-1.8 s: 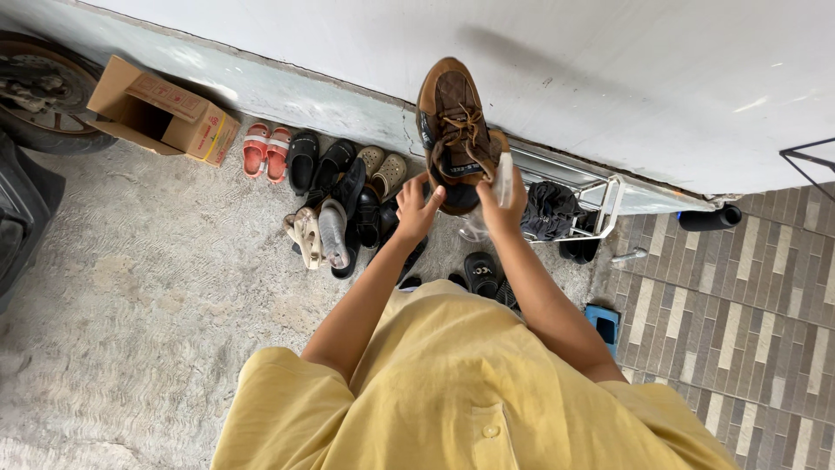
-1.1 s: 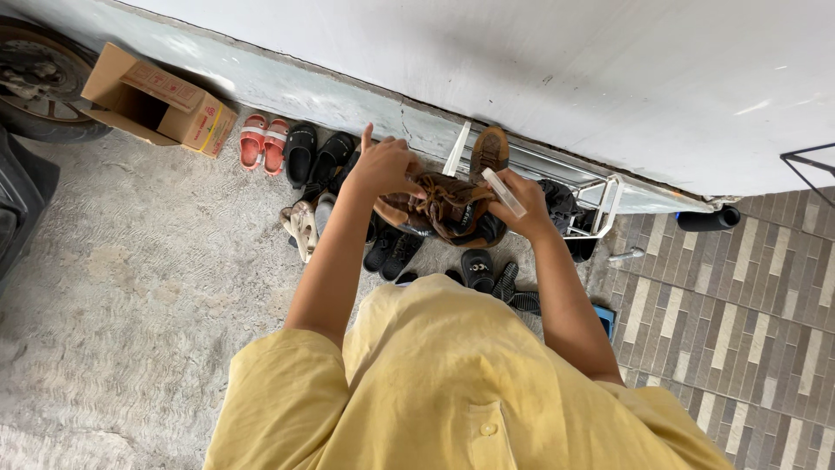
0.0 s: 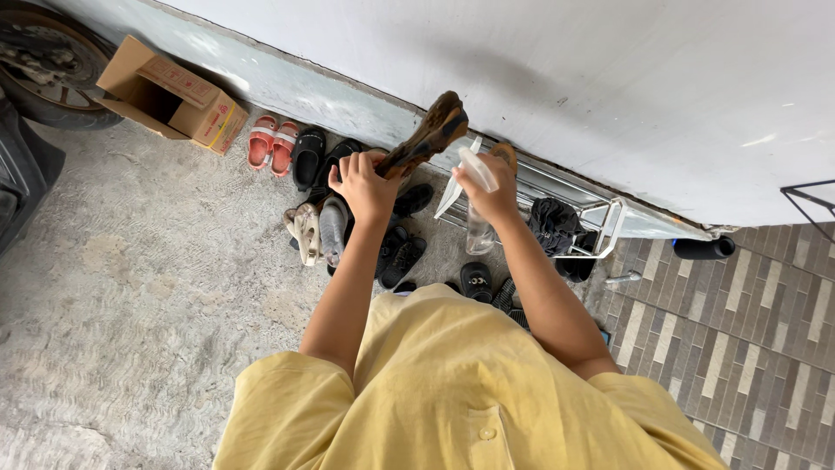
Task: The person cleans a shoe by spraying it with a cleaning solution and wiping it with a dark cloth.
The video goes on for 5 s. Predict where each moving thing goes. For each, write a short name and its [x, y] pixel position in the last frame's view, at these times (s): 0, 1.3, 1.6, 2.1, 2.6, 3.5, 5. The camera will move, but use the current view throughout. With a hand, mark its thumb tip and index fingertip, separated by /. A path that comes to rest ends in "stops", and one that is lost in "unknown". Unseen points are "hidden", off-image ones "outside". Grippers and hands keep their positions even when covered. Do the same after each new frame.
brown lace-up shoe: [417, 141] [426, 145] [432, 149] [448, 156] [473, 175] [454, 213] [492, 209]
clear spray bottle: [479, 202] [484, 217] [483, 219] [488, 225] [502, 244] [521, 233] [527, 191]
left hand: [401, 164]/[380, 159] [401, 158]/[400, 173] [408, 160]/[403, 175] [423, 168]/[411, 181] [448, 183]/[436, 193] [436, 219]/[428, 228] [472, 213]/[462, 221]
right hand: [455, 171]/[464, 162] [460, 183]/[468, 180] [462, 186]/[467, 187] [467, 194]/[473, 184] [487, 215]/[496, 212] [527, 233]/[534, 226] [523, 238]/[565, 231]

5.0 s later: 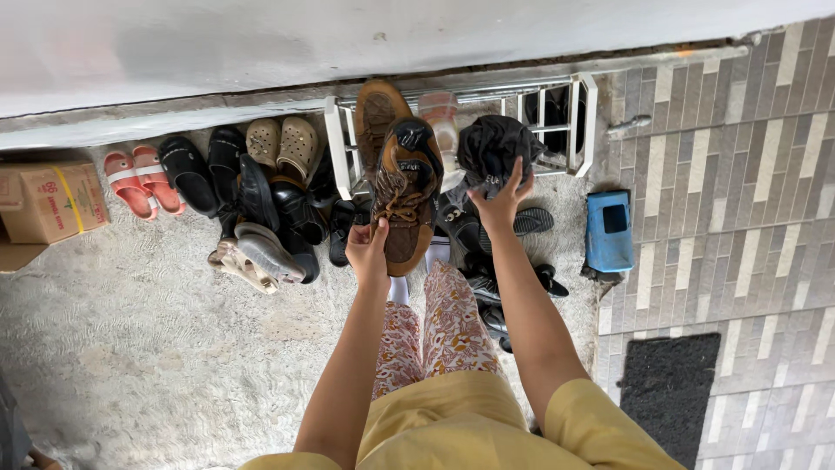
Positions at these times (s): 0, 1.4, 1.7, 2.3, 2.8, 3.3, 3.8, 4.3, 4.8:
brown lace-up shoe: [406, 196] [380, 255] [339, 256] [312, 255] [341, 265] [366, 276] [361, 314] [372, 340] [355, 340]
dark cloth: [496, 151] [404, 339] [375, 346] [373, 348] [392, 333] [452, 297] [440, 312] [365, 343] [388, 289]
left hand: [382, 219]/[375, 233] [345, 300]/[338, 309] [304, 299]/[304, 305] [282, 296]/[284, 307] [314, 305]/[302, 314] [324, 321]/[324, 320] [327, 343]/[302, 309] [325, 338]/[330, 334] [305, 342]/[315, 348]
right hand: [469, 192]/[521, 157] [388, 347]/[399, 330] [380, 353]/[368, 336] [379, 352]/[367, 337] [381, 327]/[380, 313] [433, 311]/[465, 228] [419, 305]/[437, 270] [361, 339]/[365, 321] [406, 290]/[384, 273]

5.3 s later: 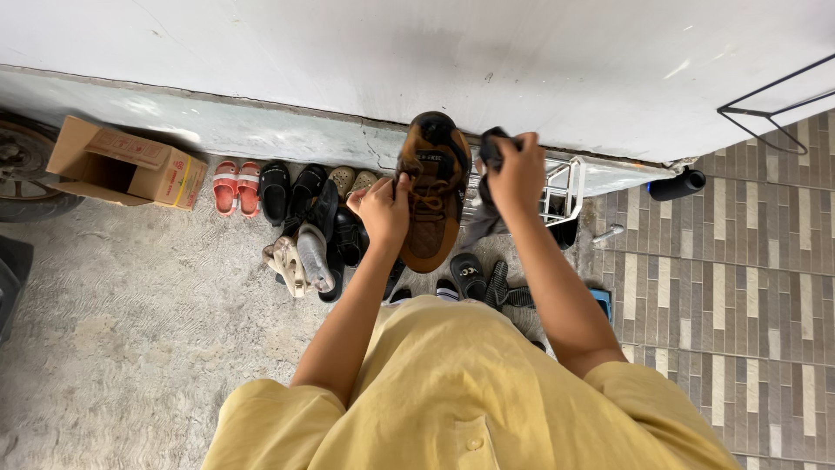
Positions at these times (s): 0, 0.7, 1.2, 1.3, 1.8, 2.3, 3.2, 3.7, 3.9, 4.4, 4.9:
brown lace-up shoe: [431, 191] [414, 165] [423, 179] [428, 180] [435, 187] [435, 209] [431, 200] [434, 197] [423, 184] [429, 191] [437, 191]
dark cloth: [491, 170] [448, 188] [501, 149] [488, 150] [480, 167] [459, 155] [457, 179] [469, 157] [471, 188] [472, 171] [481, 152]
left hand: [404, 175]/[402, 196] [387, 161]/[387, 180] [391, 177]/[388, 186] [399, 176]/[396, 191] [426, 184]/[407, 175] [421, 165]/[419, 171] [418, 173]/[415, 183] [411, 176]/[410, 187] [383, 163]/[391, 174] [386, 164]/[394, 178] [392, 161]/[404, 170]
right hand: [489, 166]/[495, 142] [443, 199]/[443, 182] [514, 134]/[526, 121] [492, 152]/[497, 126] [475, 167]/[487, 147] [453, 169]/[465, 144] [458, 196]/[463, 172] [465, 166]/[468, 143] [470, 191]/[468, 171] [458, 173]/[467, 165] [461, 164]/[473, 143]

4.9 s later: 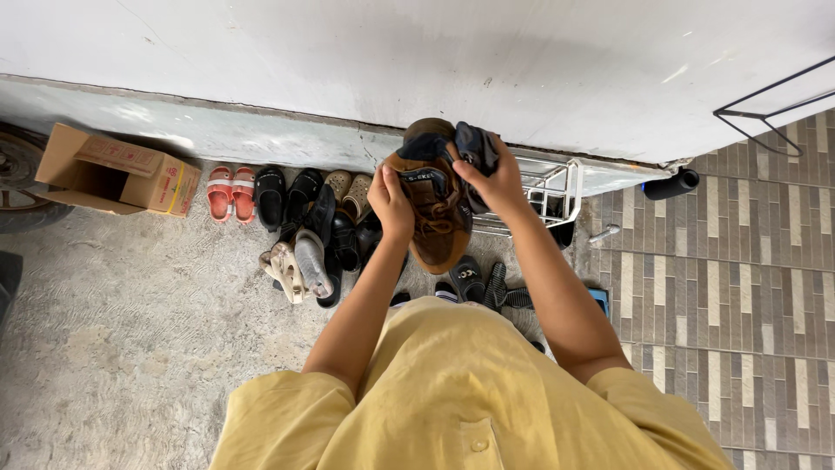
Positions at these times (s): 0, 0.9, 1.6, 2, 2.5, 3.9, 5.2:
brown lace-up shoe: [432, 195] [431, 184] [433, 189] [431, 166] [428, 174] [451, 181] [446, 205]
dark cloth: [475, 154] [458, 170] [460, 167] [489, 172] [477, 176] [494, 178] [476, 151]
left hand: [386, 165]/[398, 174] [416, 178]/[400, 188] [412, 185]/[404, 187] [401, 163]/[398, 175] [397, 171]/[399, 176] [442, 198]/[417, 161] [433, 180]/[419, 184]
right hand: [455, 167]/[467, 145] [450, 187]/[462, 165] [457, 179]/[454, 162] [490, 160]/[495, 147] [462, 180]/[480, 160] [493, 173]/[497, 158] [455, 173]/[483, 144]

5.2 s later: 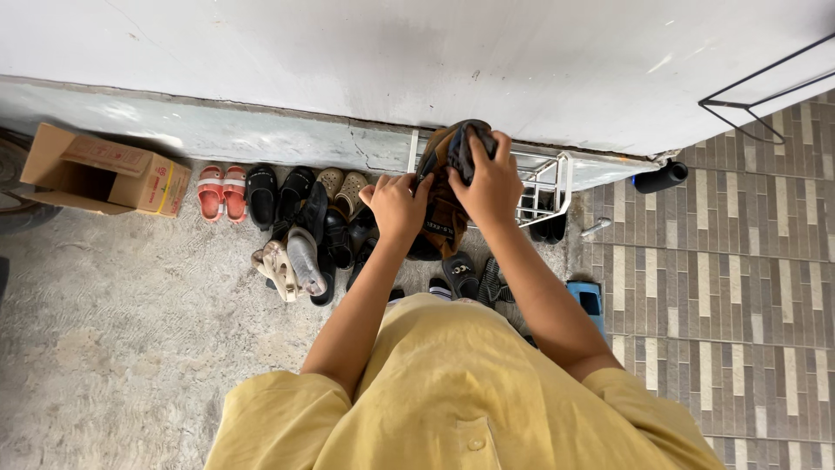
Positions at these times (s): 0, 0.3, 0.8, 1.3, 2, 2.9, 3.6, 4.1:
brown lace-up shoe: [441, 202] [436, 194] [435, 196] [420, 193] [410, 186] [429, 197] [421, 175] [434, 184]
dark cloth: [470, 148] [452, 173] [481, 160] [443, 190] [441, 182] [446, 191] [463, 189] [483, 169]
left hand: [427, 177]/[414, 182] [418, 180]/[406, 189] [414, 192]/[403, 198] [396, 187]/[396, 209] [384, 185]/[386, 210] [408, 192]/[400, 205] [403, 179]/[395, 192] [411, 184]/[408, 206]
right hand: [450, 170]/[477, 140] [447, 193]/[450, 167] [468, 162]/[487, 150] [441, 204]/[442, 184] [433, 197]/[443, 175] [446, 213]/[443, 194] [460, 201]/[465, 182] [476, 159]/[487, 145]

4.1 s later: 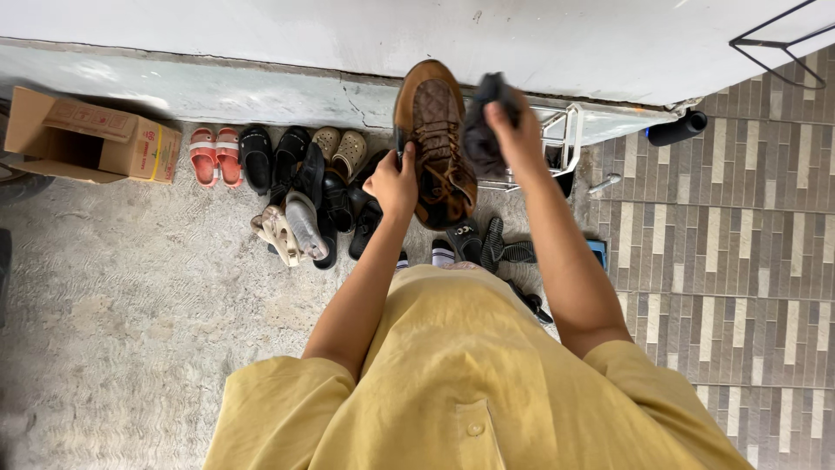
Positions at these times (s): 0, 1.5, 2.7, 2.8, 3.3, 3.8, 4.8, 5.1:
brown lace-up shoe: [434, 144] [429, 129] [430, 159] [431, 160] [424, 153] [451, 177] [439, 148] [442, 146]
dark cloth: [487, 125] [485, 129] [469, 156] [457, 151] [494, 150] [480, 115] [471, 154] [466, 149]
left hand: [410, 144]/[407, 168] [405, 126]/[399, 145] [410, 149]/[397, 169] [409, 150]/[398, 170] [398, 145]/[393, 169] [439, 156]/[424, 174] [426, 141]/[435, 114] [436, 150]/[440, 147]
right hand: [480, 114]/[492, 98] [467, 131]/[484, 104] [471, 181]/[458, 157] [460, 179]/[449, 155] [491, 172]/[483, 145] [468, 118]/[480, 95] [463, 161]/[479, 145] [460, 168]/[468, 146]

